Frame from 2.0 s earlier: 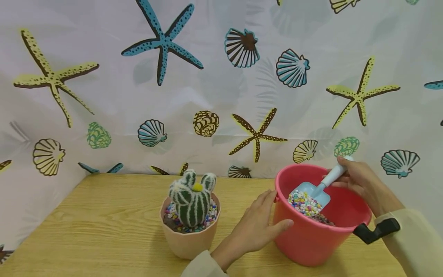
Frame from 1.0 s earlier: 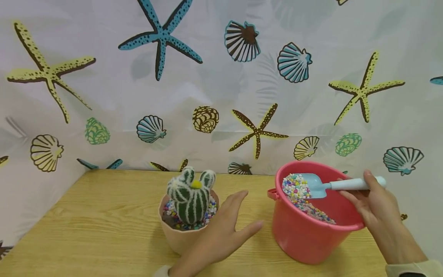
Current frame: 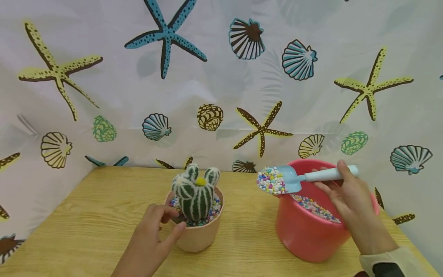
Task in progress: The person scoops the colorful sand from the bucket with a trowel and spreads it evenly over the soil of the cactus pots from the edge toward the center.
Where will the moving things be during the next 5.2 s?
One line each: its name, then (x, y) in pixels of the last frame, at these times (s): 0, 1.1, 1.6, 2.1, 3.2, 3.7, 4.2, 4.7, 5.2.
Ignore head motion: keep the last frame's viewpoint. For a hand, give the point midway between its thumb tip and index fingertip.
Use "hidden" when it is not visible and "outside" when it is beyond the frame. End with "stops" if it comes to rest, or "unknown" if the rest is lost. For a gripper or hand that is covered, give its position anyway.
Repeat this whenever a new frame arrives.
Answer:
light blue trowel: (303, 178) (268, 180) (260, 180) (257, 180) (247, 180) (246, 180) (242, 182) (242, 178) (240, 178)
left hand: (176, 208) (177, 197) (177, 199) (180, 198) (181, 194) (180, 196) stops
right hand: (316, 156) (281, 157) (272, 156) (267, 155) (254, 155) (253, 154) (248, 153) (244, 147) (240, 148)

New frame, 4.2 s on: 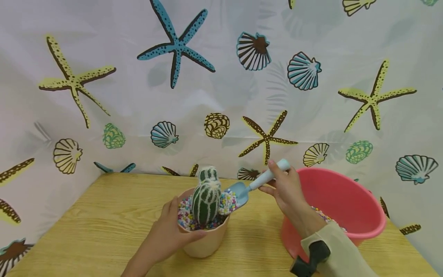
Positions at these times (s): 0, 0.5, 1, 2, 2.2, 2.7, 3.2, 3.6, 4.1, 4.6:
light blue trowel: (249, 189) (249, 184) (247, 184) (271, 176) (282, 175) (308, 170) (333, 172) (345, 183) (345, 194) (342, 197)
left hand: (185, 202) (186, 204) (185, 204) (178, 208) (178, 210) (186, 219) (222, 229) (254, 219) (280, 197) (286, 191)
right hand: (254, 160) (251, 154) (247, 155) (275, 148) (287, 146) (313, 144) (339, 147) (345, 156) (327, 162) (325, 166)

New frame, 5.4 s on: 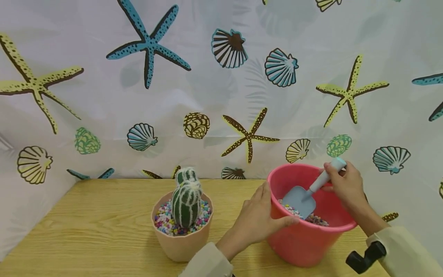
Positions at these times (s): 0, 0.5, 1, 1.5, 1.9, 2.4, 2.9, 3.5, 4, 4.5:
light blue trowel: (310, 192) (315, 192) (306, 195) (308, 198) (311, 190) (313, 186) (314, 185) (312, 178) (302, 177) (284, 178)
right hand: (305, 161) (304, 164) (302, 164) (305, 167) (309, 164) (313, 162) (314, 161) (314, 155) (306, 154) (290, 154)

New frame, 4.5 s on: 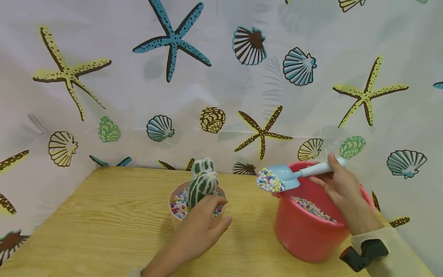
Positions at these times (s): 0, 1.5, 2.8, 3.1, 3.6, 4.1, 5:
light blue trowel: (298, 175) (259, 178) (256, 176) (257, 176) (255, 176) (249, 177) (244, 175)
left hand: (219, 202) (187, 193) stops
right hand: (305, 152) (269, 154) (266, 153) (265, 153) (263, 152) (254, 151) (243, 144)

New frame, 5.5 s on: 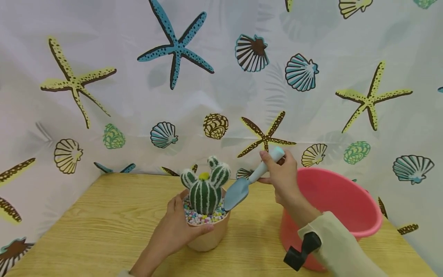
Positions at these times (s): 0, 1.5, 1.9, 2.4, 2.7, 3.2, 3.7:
light blue trowel: (249, 182) (331, 174) (333, 191) (331, 199) (330, 200) (333, 202) (334, 204)
right hand: (248, 151) (335, 146) (334, 160) (326, 168) (325, 172) (333, 179) (336, 180)

